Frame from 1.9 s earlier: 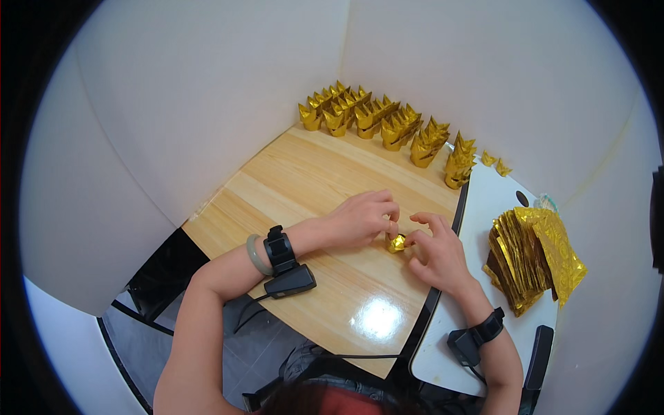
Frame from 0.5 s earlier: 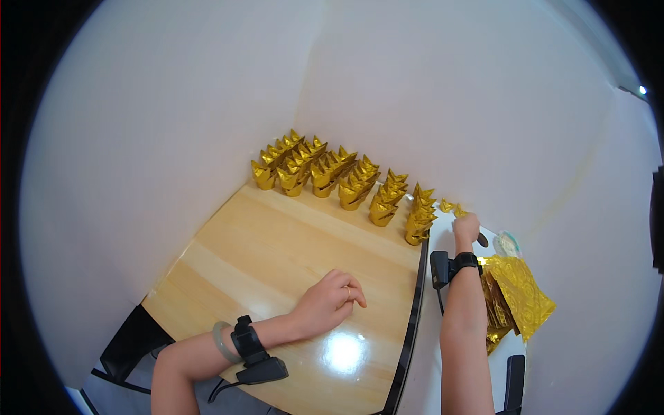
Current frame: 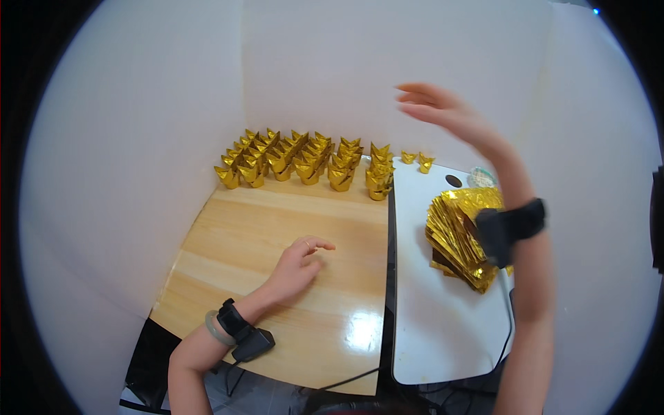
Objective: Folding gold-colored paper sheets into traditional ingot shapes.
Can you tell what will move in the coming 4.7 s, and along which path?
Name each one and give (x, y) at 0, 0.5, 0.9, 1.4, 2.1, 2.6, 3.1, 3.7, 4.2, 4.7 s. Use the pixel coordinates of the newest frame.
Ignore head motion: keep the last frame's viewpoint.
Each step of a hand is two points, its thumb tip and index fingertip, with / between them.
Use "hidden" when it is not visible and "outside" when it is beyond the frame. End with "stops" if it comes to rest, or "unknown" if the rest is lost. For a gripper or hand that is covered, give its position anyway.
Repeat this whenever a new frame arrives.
thick stack of gold paper sheets: (464, 234) (477, 241) (472, 242) (468, 223) (468, 229) (468, 233) (467, 230) (467, 227) (469, 225) (466, 216)
left hand: (322, 264)/(332, 250) (455, 217)/(433, 237) (457, 204)/(452, 221) (440, 189)/(439, 199) (442, 240)/(443, 195) (437, 246)/(442, 201) (444, 227)/(443, 208) (444, 246)/(434, 196) (427, 236)/(429, 206) (423, 223)/(425, 215)
right hand: (406, 113)/(405, 95) (490, 216)/(494, 214) (478, 223)/(471, 238) (484, 216)/(469, 215) (473, 254)/(471, 228) (471, 261)/(477, 227) (470, 248)/(472, 231) (469, 247)/(477, 226) (468, 250)/(475, 230) (485, 214)/(475, 203)

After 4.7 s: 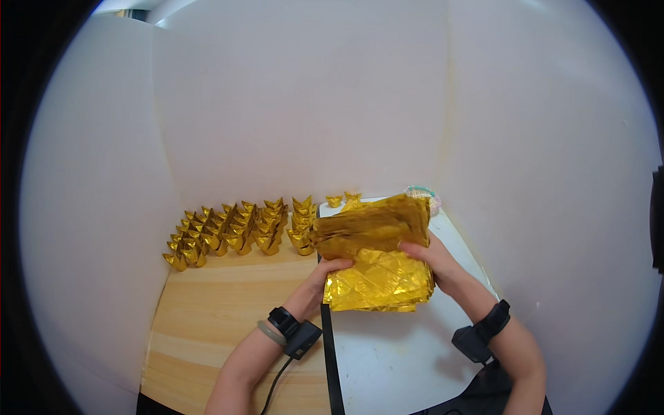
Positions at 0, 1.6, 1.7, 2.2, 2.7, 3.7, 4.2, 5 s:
thick stack of gold paper sheets: (376, 253) hidden hidden hidden (334, 230) (368, 266) (373, 262) (430, 272)
small gold foil sheet: hidden (399, 253) (399, 252) (422, 205) (415, 203) (415, 203) (415, 203) hidden
small gold foil sheet: hidden hidden hidden hidden hidden hidden (320, 240) (410, 198)
right hand: (404, 240)/(398, 228) (401, 257)/(417, 247) (403, 256)/(412, 245) (433, 197)/(446, 185) (375, 227)/(362, 206) (401, 281)/(400, 257) (400, 285)/(400, 260) (460, 283)/(457, 267)

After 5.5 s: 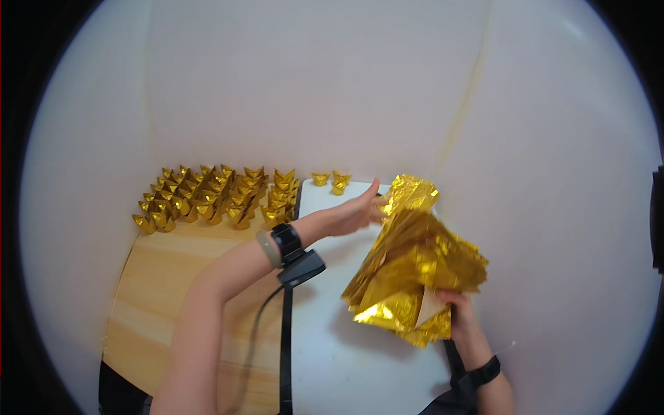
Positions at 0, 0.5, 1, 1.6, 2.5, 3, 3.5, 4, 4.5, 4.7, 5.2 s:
thick stack of gold paper sheets: (415, 275) (387, 259) (396, 257) (406, 259) (442, 256) stops
large gold paper sheet: hidden hidden hidden hidden hidden hidden (253, 304) (268, 304) (260, 304) stops
large gold paper sheet: hidden (396, 228) (407, 232) (419, 231) (459, 237) (446, 212) (261, 289) (446, 166) (447, 239) (443, 227) (443, 227)
left hand: (382, 183)/(392, 199) (359, 245)/(365, 255) (356, 211)/(374, 224) (376, 216)/(380, 231) (396, 218)/(397, 226) (276, 242)/(286, 246) (238, 269)/(245, 258) (242, 284)/(249, 267) (231, 276)/(232, 258) (246, 303)/(246, 273) unknown
right hand: (437, 295)/(437, 273) (420, 250)/(408, 253) (454, 221)/(438, 237) (460, 227)/(426, 243) (445, 264)/(455, 252) (457, 225)/(454, 216) (258, 328)/(256, 318) (477, 181)/(465, 167) (399, 242)/(402, 223) (277, 307)/(275, 263) (269, 335)/(272, 278)

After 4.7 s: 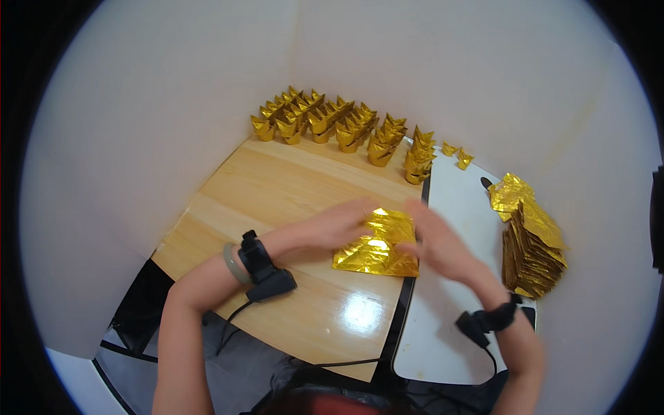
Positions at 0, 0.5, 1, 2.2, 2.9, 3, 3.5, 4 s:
large gold paper sheet: (378, 244) (375, 239) (373, 242) (374, 235) (376, 203) (377, 206) (371, 227) (361, 226)
right hand: (407, 247)/(416, 206) (376, 275)/(396, 221) (381, 255)/(393, 217) (396, 234)/(396, 206) (390, 246)/(391, 214) (388, 253)/(390, 219) (399, 237)/(405, 208) (381, 245)/(390, 199)

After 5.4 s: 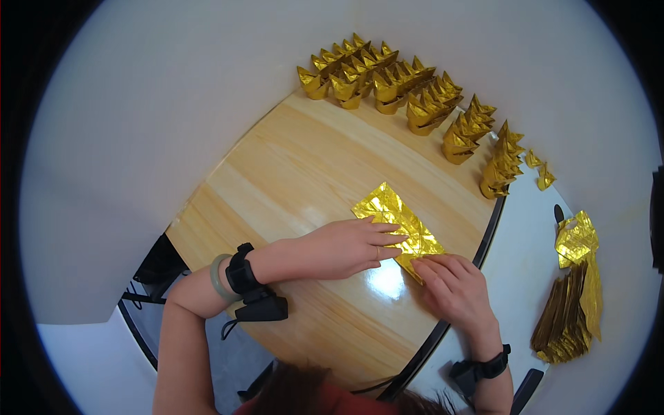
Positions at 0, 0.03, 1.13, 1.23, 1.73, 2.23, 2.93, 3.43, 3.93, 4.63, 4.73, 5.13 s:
large gold paper sheet: (399, 228) (401, 229) (401, 226) (410, 243) (406, 247) (415, 256) (412, 260) (417, 271) (416, 263) (410, 263) (405, 266) (405, 264)
left hand: (377, 269)/(399, 254) (377, 269)/(398, 254) (382, 252)/(389, 248) (379, 247)/(388, 243) (358, 274)/(388, 248) (362, 270)/(381, 269) (364, 260)/(378, 267) (379, 274)/(396, 281) (384, 286)/(411, 288) (376, 281)/(402, 285) (382, 277)/(402, 267) (375, 264)/(385, 243)
right hand: (426, 281)/(420, 263) (427, 280)/(421, 262) (402, 300)/(406, 262) (390, 316)/(393, 274) (415, 302)/(411, 268) (462, 287)/(453, 251) (457, 278)/(437, 256) (446, 290)/(433, 281) (434, 268)/(444, 257) (432, 271)/(436, 261) (429, 277)/(432, 265) (427, 277)/(435, 254)

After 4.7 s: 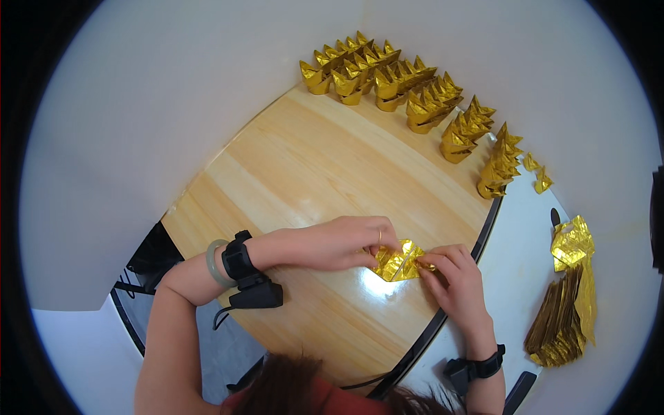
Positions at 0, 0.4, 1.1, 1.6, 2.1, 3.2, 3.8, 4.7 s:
large gold paper sheet: (399, 261) (400, 260) (393, 254) (401, 254) (395, 255) (390, 243) (393, 247) (400, 251)
left hand: (376, 272)/(396, 262) (369, 259)/(380, 238) (370, 266)/(394, 250) (368, 264)/(395, 244) (370, 277)/(381, 261) (381, 235)/(375, 226) (381, 250)/(394, 250) (391, 248)/(404, 240)
right hand: (424, 274)/(427, 262) (421, 274)/(430, 251) (408, 291)/(414, 255) (416, 303)/(445, 248) (404, 281)/(409, 260) (416, 243)/(417, 235) (408, 245)/(423, 236) (416, 294)/(424, 270)

